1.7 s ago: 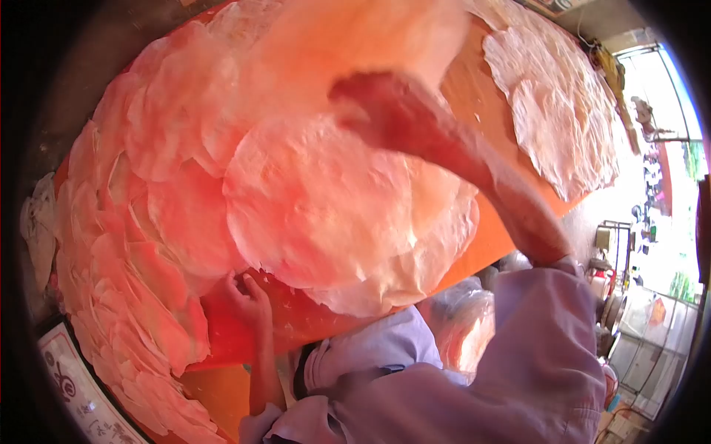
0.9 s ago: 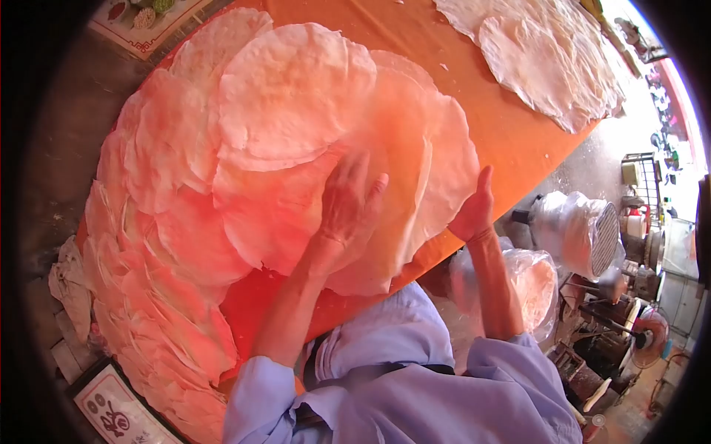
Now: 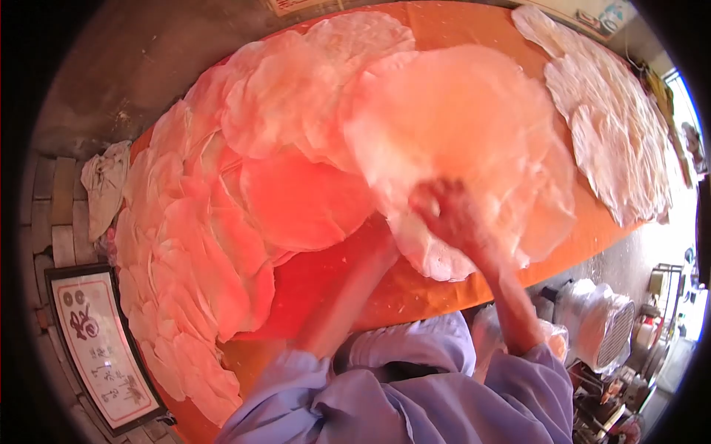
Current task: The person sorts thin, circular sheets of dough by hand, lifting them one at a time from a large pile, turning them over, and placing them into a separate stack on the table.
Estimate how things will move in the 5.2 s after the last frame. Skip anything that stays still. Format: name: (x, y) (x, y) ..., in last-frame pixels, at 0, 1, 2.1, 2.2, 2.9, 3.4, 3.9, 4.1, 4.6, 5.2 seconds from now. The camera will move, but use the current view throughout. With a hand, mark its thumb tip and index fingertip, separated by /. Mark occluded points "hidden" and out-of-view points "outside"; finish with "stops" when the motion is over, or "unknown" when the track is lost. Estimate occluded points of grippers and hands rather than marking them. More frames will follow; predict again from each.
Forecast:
thin round dough sheet: (450, 144) (430, 159) (430, 159) (430, 159) (430, 159) hidden hidden hidden hidden hidden
thin round dough sheet: (309, 198) (319, 135) (278, 126) (268, 164) (260, 215) (404, 153) (518, 203) (570, 180) (474, 125) (421, 170)
thin round dough sheet: hidden hidden (249, 131) (242, 177) (250, 222) (204, 194) (416, 175) (419, 181) (419, 181) hidden
thin round dough sheet: hidden hidden hidden hidden (303, 176) (303, 176) (303, 176) (303, 176) (302, 179) (238, 167)
left hand: (411, 215)/(411, 213) (343, 197)/(343, 187) (237, 134)/(237, 123) (231, 202)/(224, 195) (226, 269)/(227, 250) (177, 209)/(181, 187) (372, 234)/(364, 205) (270, 214)/(254, 195) (257, 179)/(249, 177) (177, 162)/(192, 145)
right hand: (415, 206)/(423, 192) (358, 139)/(362, 135) (394, 192)/(396, 166) (375, 223)/(377, 197) (271, 244)/(281, 234) (514, 182)/(538, 179) (564, 202)/(563, 202) (610, 160)/(608, 157) (576, 162)/(573, 148) (390, 200)/(399, 182)

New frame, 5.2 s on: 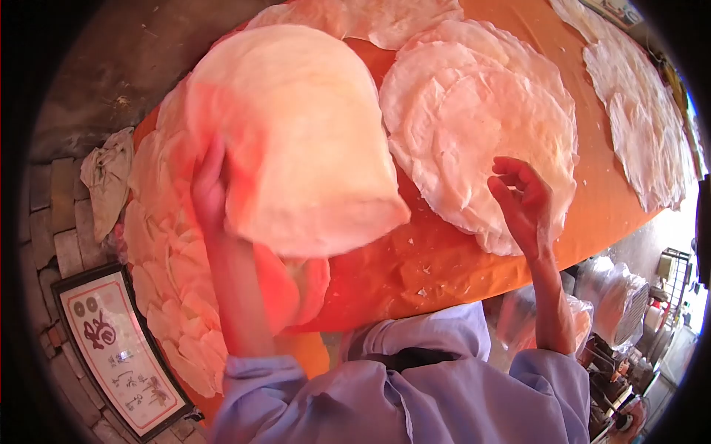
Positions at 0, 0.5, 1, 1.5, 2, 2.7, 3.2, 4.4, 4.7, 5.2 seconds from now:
thin round dough sheet: (300, 139) (326, 198) (329, 196) (414, 148) (498, 150) hidden hidden hidden hidden hidden
thin round dough sheet: hidden hidden hidden (326, 230) (314, 226) (623, 128) (479, 107) stops
thin round dough sheet: hidden hidden hidden hidden hidden (457, 157) (443, 170) hidden hidden hidden
thin round dough sheet: hidden hidden hidden hidden (338, 144) (338, 144) (309, 152) (414, 187) (411, 189) (421, 179)
left hand: (223, 133)/(241, 109) (288, 268)/(299, 254) (305, 256)/(300, 254) (291, 294)/(285, 280) (267, 278)/(250, 251) (460, 251)/(471, 227) (351, 227)/(351, 202) (372, 276)/(395, 272) (350, 246)/(369, 225) (400, 248)/(393, 227)
right hand: (493, 183)/(497, 164) (321, 277)/(315, 256) (328, 256)/(330, 255) (502, 137)/(497, 143) (556, 173)/(570, 165) (652, 95)/(649, 77) (580, 133)/(582, 120) (468, 203)/(460, 185) (492, 218)/(514, 190) (411, 255)/(412, 248)

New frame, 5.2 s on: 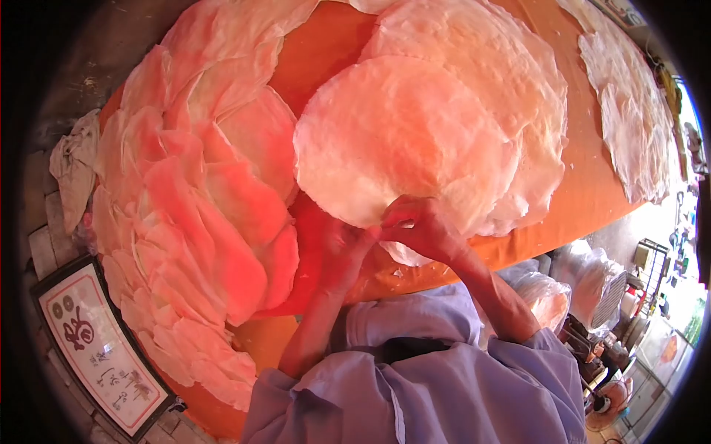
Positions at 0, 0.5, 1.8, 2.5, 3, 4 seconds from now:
thin round dough sheet: (402, 150) (401, 153) (438, 119) (421, 132) stops
thin round dough sheet: outside outside outside outside outside (479, 82)
thin round dough sheet: hidden hidden (260, 4) (260, 4) (260, 4) (245, 19)
left hand: (375, 228)/(367, 204) (374, 238)/(367, 215) (457, 216)/(468, 190) (371, 178)/(354, 150) (369, 177)/(351, 152) (360, 176)/(343, 152)
right hand: (387, 235)/(388, 227) (393, 235)/(393, 229) (517, 149)/(539, 118) (351, 4)/outside unknown

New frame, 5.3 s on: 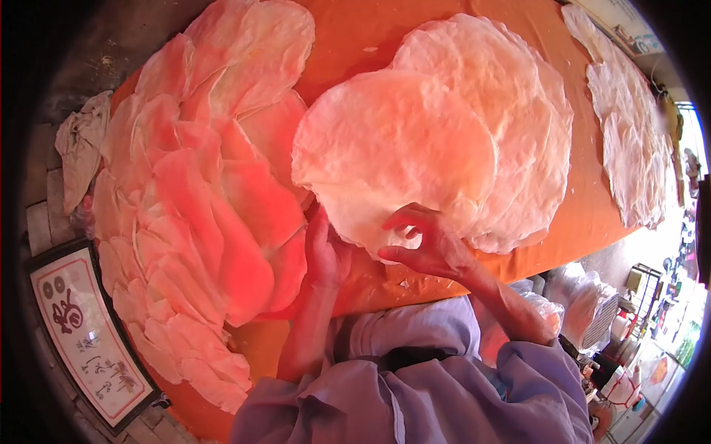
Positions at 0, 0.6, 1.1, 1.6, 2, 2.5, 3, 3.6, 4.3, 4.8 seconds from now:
thin round dough sheet: (394, 158) (400, 153) (438, 121) (456, 45) (474, 47) hidden hidden hidden hidden hidden
thin round dough sheet: hidden hidden (349, 204) (367, 193) (373, 160) (461, 70) (449, 82) stops
thin round dough sheet: hidden hidden hidden hidden hidden hidden (256, 239) (256, 244) (349, 239) (371, 212)
left hand: (321, 209)/(336, 187) (364, 225)/(352, 203) (324, 260)/(315, 244) (324, 266)/(310, 242) (291, 198)/(321, 170) (340, 272)/(338, 263) (299, 324)/(292, 312) (232, 316)/(227, 305) (312, 318)/(317, 299) (319, 278)/(326, 258)
right hand: (387, 253)/(391, 227) (379, 230)/(384, 228) (491, 76)/(490, 81) (511, 43)/(528, 27) (364, 179)/(353, 168) (544, 101)/(558, 91) (289, 225)/(301, 205) (275, 238)/(281, 235) (404, 249)/(400, 246) (347, 301)/(345, 274)

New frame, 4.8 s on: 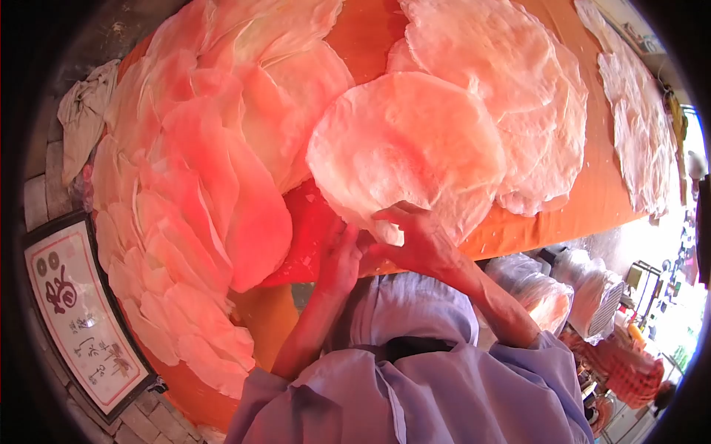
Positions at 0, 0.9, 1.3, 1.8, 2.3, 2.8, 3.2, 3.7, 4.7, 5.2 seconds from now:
thin round dough sheet: (405, 158) (470, 146) (525, 128) hidden hidden hidden hidden hidden hidden hidden
thin round dough sheet: hidden (364, 201) (376, 170) (545, 84) (499, 58) (481, 59) (481, 59) (481, 59) (481, 59) hidden
thin round dough sheet: hidden hidden hidden hidden (296, 110) (296, 110) (289, 108) (388, 153) (384, 132) (460, 101)
thin round dough sheet: hidden hidden hidden hidden hidden hidden hidden hidden (350, 213) (359, 192)
left hand: (349, 224)/(355, 205) (300, 231)/(308, 211) (304, 231)/(299, 205) (340, 181)/(349, 164) (355, 231)/(357, 223) (332, 246)/(336, 239) (332, 242)/(339, 235) (302, 213)/(321, 191) (315, 231)/(315, 212) (303, 245)/(312, 225)
right hand: (382, 247)/(380, 218) (536, 142)/(527, 137) (565, 147)/(590, 138) (542, 60)/(527, 39) (493, 88)/(511, 72) (322, 81)/(338, 81) (309, 94)/(317, 88) (474, 176)/(475, 153) (416, 147)/(415, 148) (498, 108)/(516, 89)

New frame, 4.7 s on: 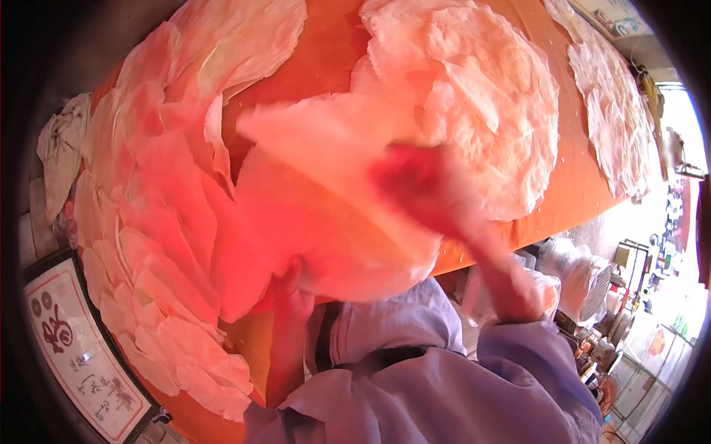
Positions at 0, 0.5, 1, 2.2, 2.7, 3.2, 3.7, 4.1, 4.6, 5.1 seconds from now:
thin round dough sheet: (350, 161) (425, 119) hidden hidden hidden hidden hidden hidden hidden hidden
thin round dough sheet: (328, 233) (335, 212) (346, 119) (453, 92) (453, 92) (453, 92) (453, 92) hidden hidden hidden
thin round dough sheet: hidden (232, 48) hidden (199, 39) (143, 52) (290, 177) (293, 150) (314, 94) (404, 59) (404, 59)
thin round dough sheet: hidden hidden hidden hidden hidden hidden (303, 228) (288, 206) (286, 193) (278, 159)
left hand: (293, 261)/(292, 241) (283, 276)/(290, 254) (222, 262)/(249, 218) (266, 239)/(277, 231) (272, 223)/(296, 211) (240, 247)/(262, 216) (279, 242)/(276, 219) (264, 273)/(255, 251) (262, 281)/(254, 248) (261, 258)/(253, 240)
right hand: (381, 178)/(381, 178) (464, 124)/(482, 101) (417, 29)/(382, 28) (244, 17)/(253, 22) unknown

